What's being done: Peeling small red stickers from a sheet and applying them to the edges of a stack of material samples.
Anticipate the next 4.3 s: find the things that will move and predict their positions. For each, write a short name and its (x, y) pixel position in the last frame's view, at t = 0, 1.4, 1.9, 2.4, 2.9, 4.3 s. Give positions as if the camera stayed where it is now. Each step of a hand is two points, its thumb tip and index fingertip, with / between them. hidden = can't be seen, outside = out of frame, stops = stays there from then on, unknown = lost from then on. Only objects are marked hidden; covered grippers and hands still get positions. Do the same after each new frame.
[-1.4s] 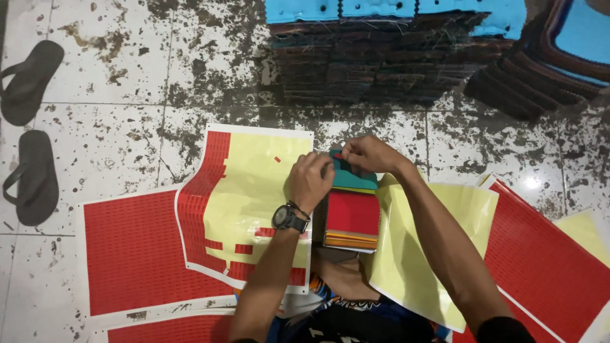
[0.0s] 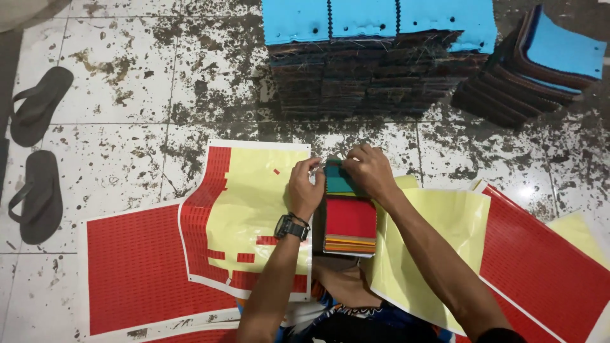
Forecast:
left hand: (320, 173)/(320, 161) (330, 177)/(328, 175) (329, 177)/(329, 172) (325, 175)/(328, 161) (328, 177)/(340, 176) (320, 169)/(328, 169)
right hand: (344, 165)/(347, 167) (340, 169)/(338, 170) (337, 170)/(342, 167) (346, 162)/(351, 167) (354, 198)/(352, 184) (357, 186)/(343, 156)

